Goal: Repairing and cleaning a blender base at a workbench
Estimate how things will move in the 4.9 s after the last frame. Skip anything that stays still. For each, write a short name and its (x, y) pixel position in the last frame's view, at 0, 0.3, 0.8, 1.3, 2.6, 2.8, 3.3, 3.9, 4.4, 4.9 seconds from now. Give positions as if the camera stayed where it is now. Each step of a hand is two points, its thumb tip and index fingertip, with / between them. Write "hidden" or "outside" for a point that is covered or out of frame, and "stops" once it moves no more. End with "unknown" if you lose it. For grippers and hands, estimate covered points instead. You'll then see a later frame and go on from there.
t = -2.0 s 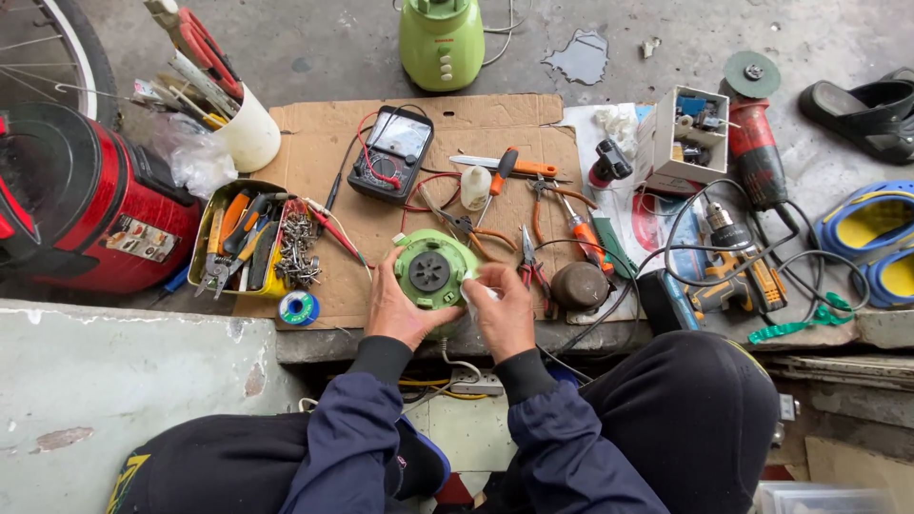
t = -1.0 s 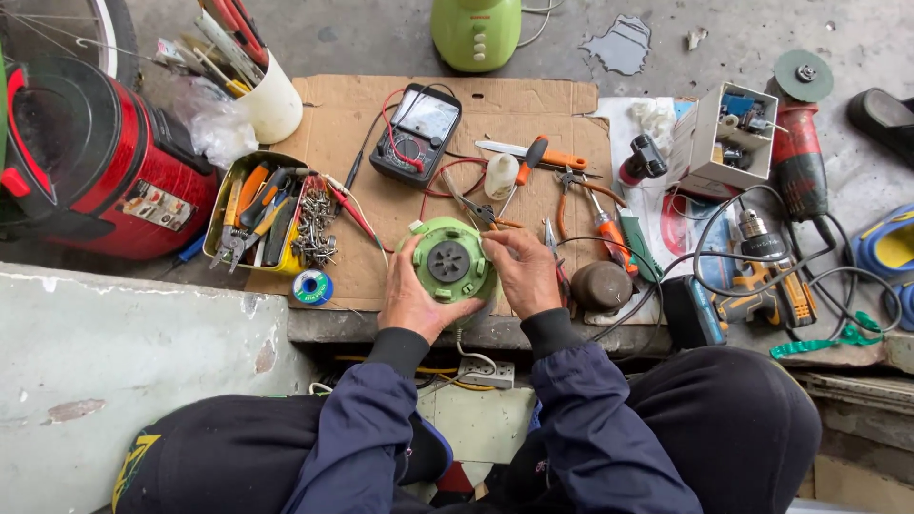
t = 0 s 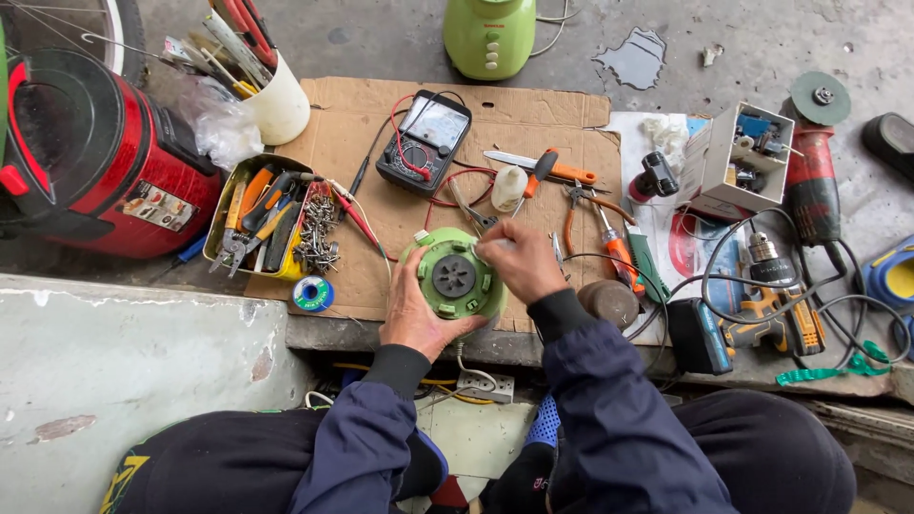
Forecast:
green blender base with white cord: (456, 280) (454, 278) (453, 279) (457, 278) (472, 282) (478, 276) stops
small white wipe: (483, 248) (500, 283) (494, 264) (501, 284) (509, 295) (514, 289) (518, 283) hidden hidden (521, 273)
left hand: (488, 326)/(425, 248) (487, 326)/(424, 247) (483, 323)/(423, 247) (484, 321)/(425, 247) (487, 316)/(452, 236) (498, 311)/(452, 232) (503, 309)/(451, 240) stops
right hand: (473, 251)/(475, 244) (494, 276)/(497, 269) (490, 262)/(492, 257) (495, 278)/(500, 270) (509, 281)/(510, 281) (517, 281)/(517, 282) (524, 269)/(517, 269) (522, 278)/(519, 272) (523, 249)/(509, 248) (524, 272)/(520, 265)

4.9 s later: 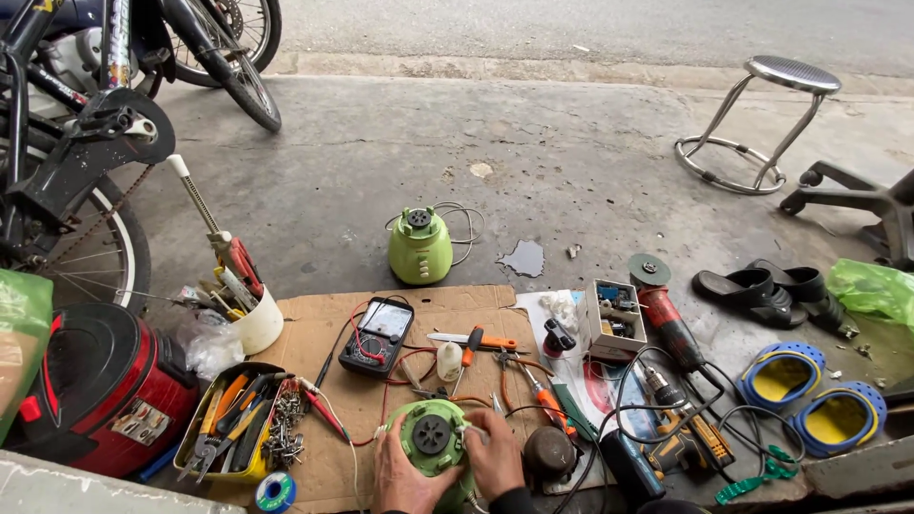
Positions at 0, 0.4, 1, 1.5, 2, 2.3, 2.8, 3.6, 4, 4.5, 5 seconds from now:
small white wipe: (466, 433) (467, 462) (465, 430) (459, 442) (460, 455) (462, 474) (471, 455) (461, 436) (463, 429) stops
left hand: (459, 467)/(401, 413) (457, 466)/(404, 411) (456, 469)/(407, 410) (457, 474)/(407, 411) (452, 478)/(407, 411) (451, 485)/(406, 410) (456, 486)/(408, 410) (449, 479)/(405, 413) (448, 483)/(407, 412) (455, 480)/(407, 413) (457, 485)/(406, 413)
right hand: (468, 431)/(464, 425) (468, 464)/(469, 462) (463, 430)/(462, 425) (464, 450)/(454, 443) (467, 463)/(455, 453) (477, 466)/(467, 447) (469, 447)/(480, 424) (464, 438)/(473, 437) (466, 437)/(476, 430) stops

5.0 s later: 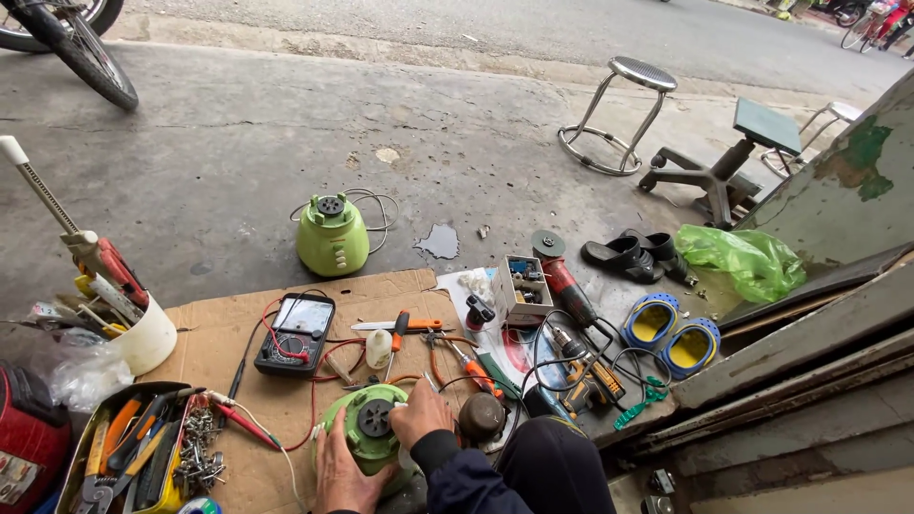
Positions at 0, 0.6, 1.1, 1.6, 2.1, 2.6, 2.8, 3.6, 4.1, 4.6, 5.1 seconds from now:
green blender base with white cord: (368, 425) (368, 426) (371, 424) (372, 426) (372, 426) (372, 424) (374, 428) (388, 432) (386, 438) (362, 444) (371, 446)
small white wipe: (398, 408) (399, 413) (402, 438) (404, 431) (405, 430) (405, 435) (407, 432) (461, 411) (451, 429) (440, 429) (438, 433)
left hand: (399, 465)/(338, 408) (400, 464)/(337, 407) (393, 467)/(340, 406) (397, 464)/(341, 406) (397, 465)/(342, 405) (396, 464)/(341, 403) (401, 464)/(341, 404) (392, 475)/(376, 377) (403, 454)/(374, 385) (387, 444)/(324, 398) (389, 456)/(338, 391)
right hand: (403, 414)/(415, 408) (402, 414)/(414, 408) (400, 423)/(415, 417) (404, 414)/(414, 408) (408, 413)/(417, 408) (406, 421)/(417, 417) (407, 411)/(419, 405) (456, 395)/(458, 388) (445, 410)/(443, 406) (437, 414)/(435, 408) (429, 415)/(433, 405)

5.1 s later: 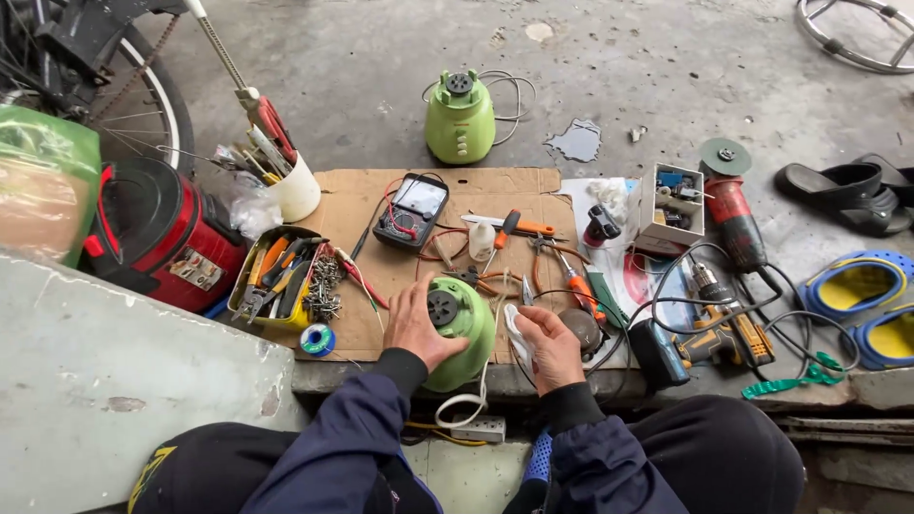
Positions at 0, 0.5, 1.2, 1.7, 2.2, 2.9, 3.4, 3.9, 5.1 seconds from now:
small white wipe: (520, 337) (498, 299) (488, 287) (482, 295) (468, 295) (473, 305) (477, 300) (477, 312) (463, 299)
left hand: (466, 342)/(431, 272) (478, 333)/(419, 268) (473, 342)/(427, 278) (476, 336)/(426, 278) (476, 337)/(429, 280) (473, 338)/(429, 279) (476, 337)/(428, 281) (475, 338)/(429, 280) (467, 322)/(444, 279)
right hand: (513, 318)/(522, 310) (496, 294)/(499, 285) (488, 294)/(487, 298) (484, 299)/(483, 290) (481, 313)/(467, 295) (482, 328)/(471, 306) (490, 314)/(477, 303) (484, 324)/(471, 300) (472, 304)/(464, 298)

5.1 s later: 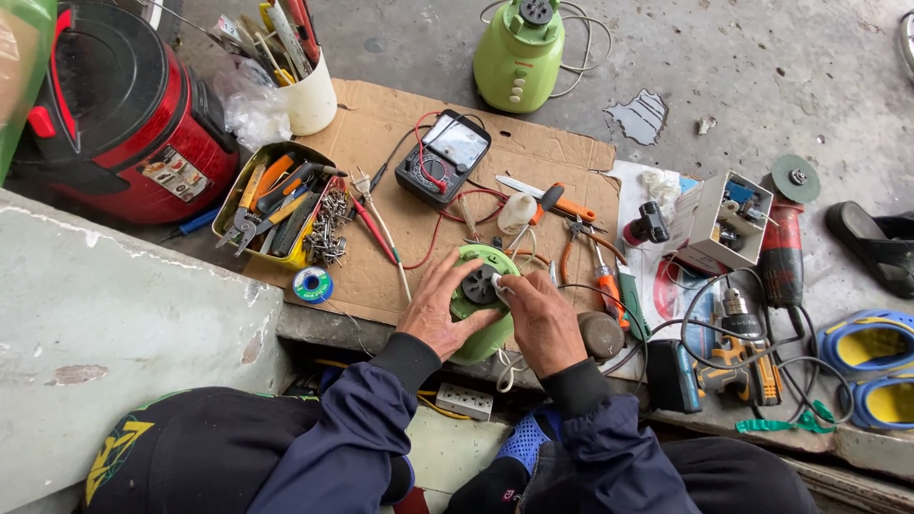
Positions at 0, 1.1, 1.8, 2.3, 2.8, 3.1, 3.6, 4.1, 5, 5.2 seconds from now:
small white wipe: (498, 286) (502, 301) (511, 307) (507, 312) (538, 317) (517, 304) (520, 300) (533, 350) (683, 175) (658, 171)
left hand: (500, 314)/(482, 257) (499, 317)/(483, 258) (483, 331)/(477, 262) (483, 331)/(477, 264) (483, 332)/(477, 261) (486, 332)/(478, 262) (486, 330)/(476, 262) (479, 333)/(485, 235) (473, 302)/(464, 259) (456, 313)/(452, 285)
right hand: (508, 294)/(500, 284) (507, 314)/(498, 295) (519, 318)/(508, 307) (522, 325)/(509, 314) (540, 319)/(541, 306) (513, 296)/(520, 293) (522, 287)/(522, 287) (542, 335)/(540, 324) (684, 175)/(677, 172) (661, 165)/(656, 170)

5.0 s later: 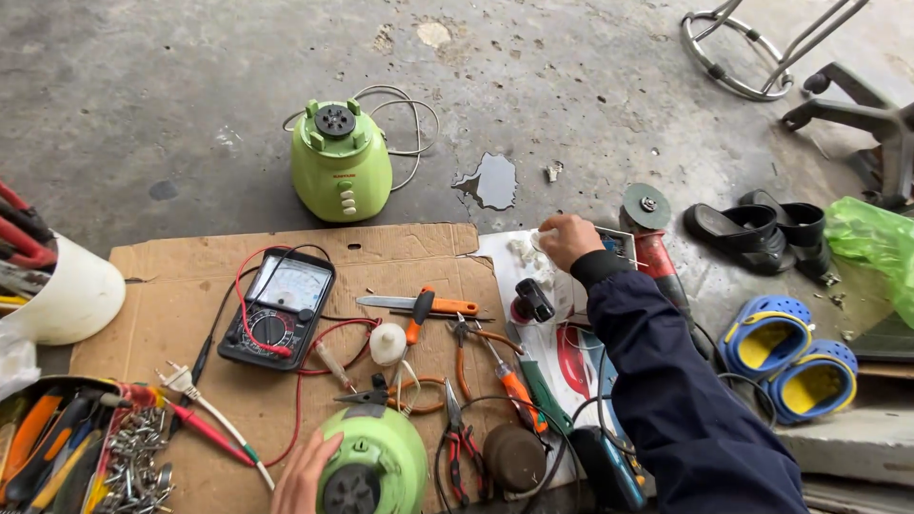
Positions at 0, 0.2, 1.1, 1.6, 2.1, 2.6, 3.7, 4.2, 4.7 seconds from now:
green blender base with white cord: (366, 465) (369, 464) (360, 493) stops
small white wipe: (546, 238) (524, 236) (676, 365) (617, 403) (562, 401) (586, 440) (601, 405) (465, 356) (504, 402)
crumpled stained white rag: (530, 257) (528, 258) (728, 369) (683, 402) (667, 413) (639, 420) (648, 417) (633, 372) (583, 500)
left hand: (360, 489)/(337, 430) (353, 488)/(341, 449) (644, 450)/(609, 355) (587, 401)/(577, 375) (563, 346)/(539, 328) (628, 395)/(595, 345) (619, 352)/(598, 353) (455, 303)/(452, 301) (506, 356)/(495, 334)
right hand: (547, 240)/(540, 234) (523, 231)/(521, 233) (735, 341)/(699, 318) (683, 380)/(672, 360) (671, 389)/(656, 374) (641, 394)/(624, 382) (661, 399)/(653, 380) (640, 359)/(637, 344) (572, 453)/(565, 429)

